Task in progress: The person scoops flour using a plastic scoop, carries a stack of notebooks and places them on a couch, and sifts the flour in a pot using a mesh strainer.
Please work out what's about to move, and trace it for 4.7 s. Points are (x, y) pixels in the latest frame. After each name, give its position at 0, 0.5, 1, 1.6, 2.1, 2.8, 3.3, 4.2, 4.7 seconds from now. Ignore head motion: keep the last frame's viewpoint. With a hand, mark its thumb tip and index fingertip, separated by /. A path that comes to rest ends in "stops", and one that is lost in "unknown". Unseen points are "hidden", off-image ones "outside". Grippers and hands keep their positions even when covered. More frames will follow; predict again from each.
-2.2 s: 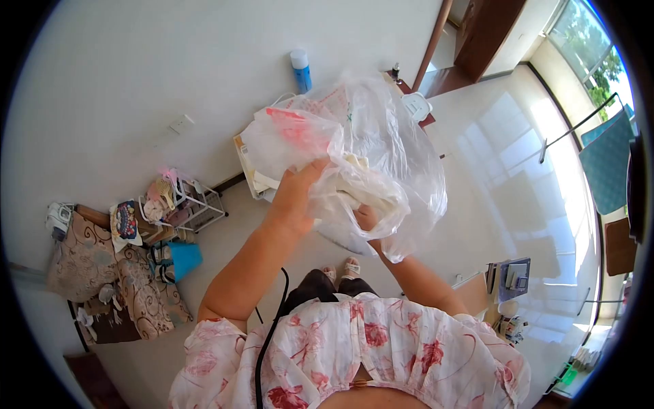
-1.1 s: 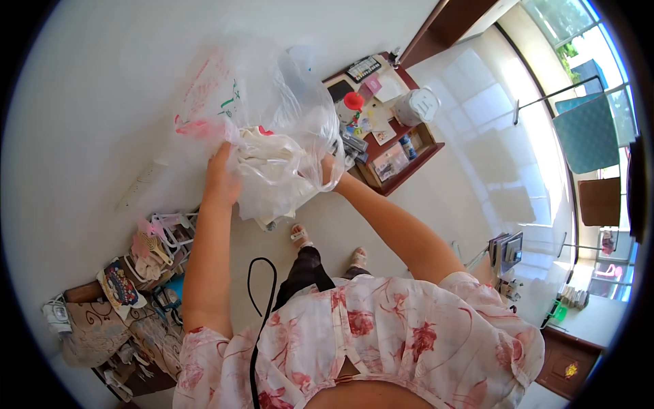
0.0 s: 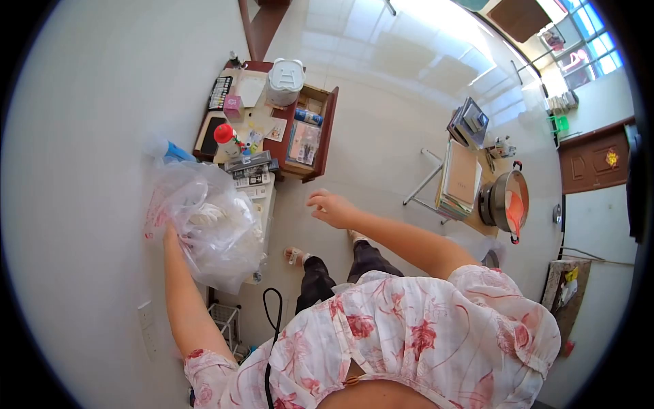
stack of notebooks with brown cover: (459, 177) (459, 177) (459, 177) (459, 177) (456, 179) (458, 192) (457, 199) (467, 222) (455, 329)
left hand: (168, 215)/(180, 222) (148, 243)/(152, 253) (279, 121)/(270, 112) (458, 136)/(453, 132) (462, 147)/(450, 147) (461, 159)/(448, 161) (461, 173)/(447, 171) (481, 196)/(473, 195) (481, 311)/(474, 306)
right hand: (315, 215)/(310, 206) (438, 225)/(436, 225) (458, 226)/(454, 230) (465, 215)/(454, 221) (464, 214)/(451, 216) (467, 221)/(457, 213) (471, 230)/(461, 224) (465, 243)/(454, 251) (442, 349)/(430, 349)

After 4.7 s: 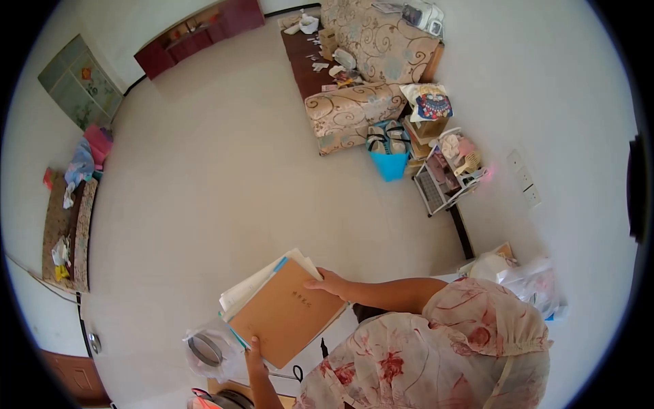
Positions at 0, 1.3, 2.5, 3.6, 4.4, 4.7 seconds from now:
stack of notebooks with brown cover: (286, 309) (295, 81) (339, 75) hidden hidden hidden
left hand: (254, 338)/(252, 332) (275, 75)/(274, 87) (305, 72)/(305, 73) (397, 141)/(398, 143) (473, 238)/(471, 240) (485, 260)/(482, 261)
right hand: (304, 285)/(306, 273) (315, 76)/(320, 84) (329, 80)/(333, 82) (295, 221)/(298, 227) (302, 348)/(302, 348) (339, 345)/(338, 345)

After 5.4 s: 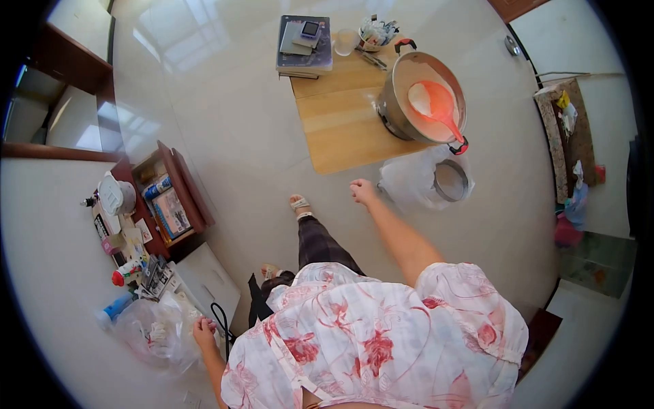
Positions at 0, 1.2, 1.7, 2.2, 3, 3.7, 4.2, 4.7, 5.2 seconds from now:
plastic bag with red and green print: (148, 330) (148, 330) (148, 330) (148, 330) (148, 330) (143, 346) (149, 333) (142, 333) (144, 269)
crumpled white cloth: (156, 333) (156, 333) (156, 333) (156, 333) (156, 333) (156, 333) (145, 315) (141, 311) (186, 245)
left hand: (203, 319)/(204, 316) (194, 295)/(194, 293) (196, 290)/(197, 288) (200, 325)/(201, 321) (174, 375)/(174, 382) (164, 360)/(155, 368) (153, 357)/(146, 361) (148, 358)/(143, 358) (141, 335)/(138, 337)
right hand: (350, 187)/(349, 186) (361, 161)/(363, 159) (358, 179)/(357, 178) (335, 189)/(334, 184) (166, 300)/(166, 296) (125, 341)/(125, 338) (149, 314)/(132, 300) (140, 314)/(137, 307) (192, 257)/(187, 244)

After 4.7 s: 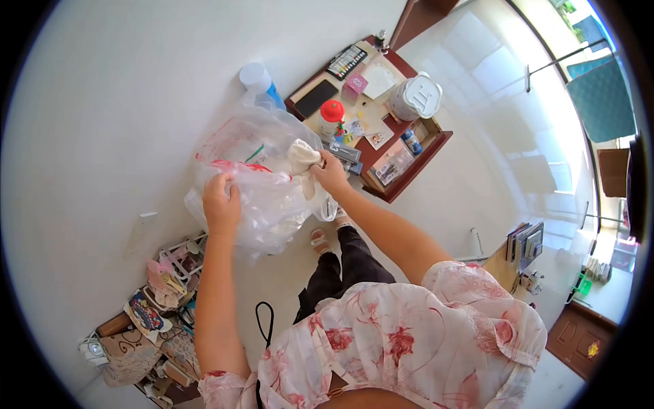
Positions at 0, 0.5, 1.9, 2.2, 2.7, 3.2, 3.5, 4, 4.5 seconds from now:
plastic bag with red and green print: (255, 153) (429, 211) (476, 289) (478, 291) (480, 289) (478, 293) (483, 294) (477, 292) (477, 292)
crumpled white cloth: (302, 158) (461, 260) (485, 283) (487, 285) stops
left hand: (239, 189)/(233, 178) (371, 238)/(369, 236) (463, 294)/(471, 283) (465, 287)/(475, 278) (463, 274)/(471, 264) (373, 270)/(380, 257) (315, 275)/(316, 261) (206, 286)/(196, 276) (211, 221)/(197, 221)
right hand: (312, 167)/(314, 155) (464, 276)/(469, 267) (495, 291)/(492, 292) (499, 294)/(496, 293) (500, 293)/(499, 299) (461, 293)/(464, 289) (462, 295)/(465, 292) (380, 270)/(376, 264) (263, 203)/(277, 171)

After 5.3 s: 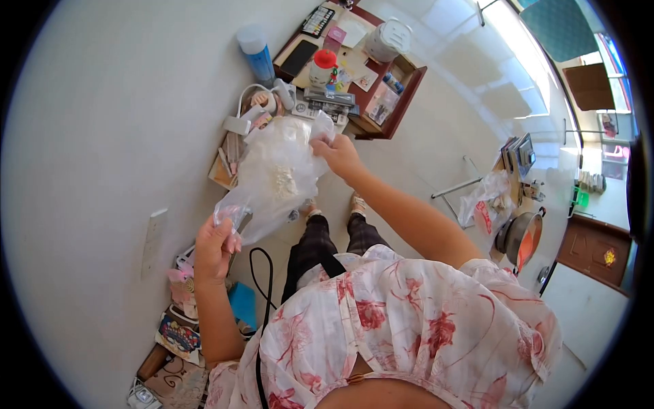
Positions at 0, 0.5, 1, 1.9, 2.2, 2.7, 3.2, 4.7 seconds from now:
clear plastic bag with flour: (276, 174) (299, 175) (464, 216) (516, 219) (515, 216) (523, 217) (512, 206) (498, 201)
left hand: (226, 218)/(234, 213) (191, 232)/(208, 255) (577, 223)/(559, 266) (568, 194)/(565, 199) (569, 191)/(566, 196) (578, 203)/(576, 207) (572, 190)/(576, 184) (533, 207)/(533, 209)
right hand: (313, 144)/(314, 149) (432, 136)/(424, 140) (556, 252)/(551, 255) (554, 258)/(553, 254) (548, 261)/(546, 259) (552, 266)/(552, 265) (541, 263)/(543, 258) (515, 210)/(515, 211)

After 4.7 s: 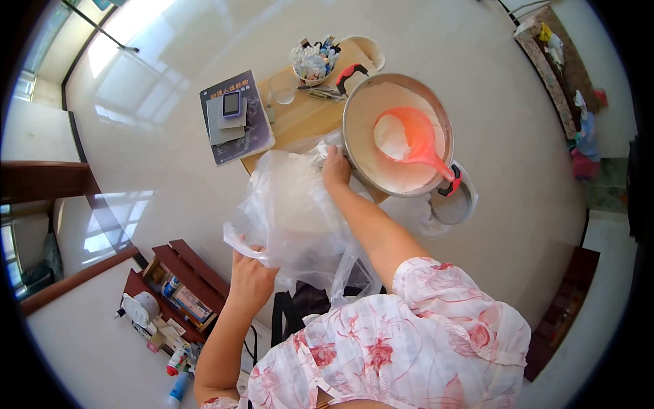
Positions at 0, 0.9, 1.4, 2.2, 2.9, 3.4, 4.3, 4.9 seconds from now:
clear plastic bag with flour: (296, 210) (314, 225) (324, 235) (336, 212) (334, 212) (324, 206) (335, 202) (335, 202)
left hand: (274, 268)/(281, 261) (294, 272)/(301, 242) (283, 184)/(287, 144) (292, 122)/(295, 137) (271, 181)/(253, 155) (284, 181)/(278, 171) (341, 233)/(356, 203) (340, 253)/(340, 242)
right hand: (328, 156)/(330, 153) (329, 276)/(322, 270) (376, 240)/(374, 228) (371, 228)/(371, 210) (369, 199)/(364, 208) (381, 195)/(387, 199) (397, 230)/(400, 218) (448, 220)/(444, 217)

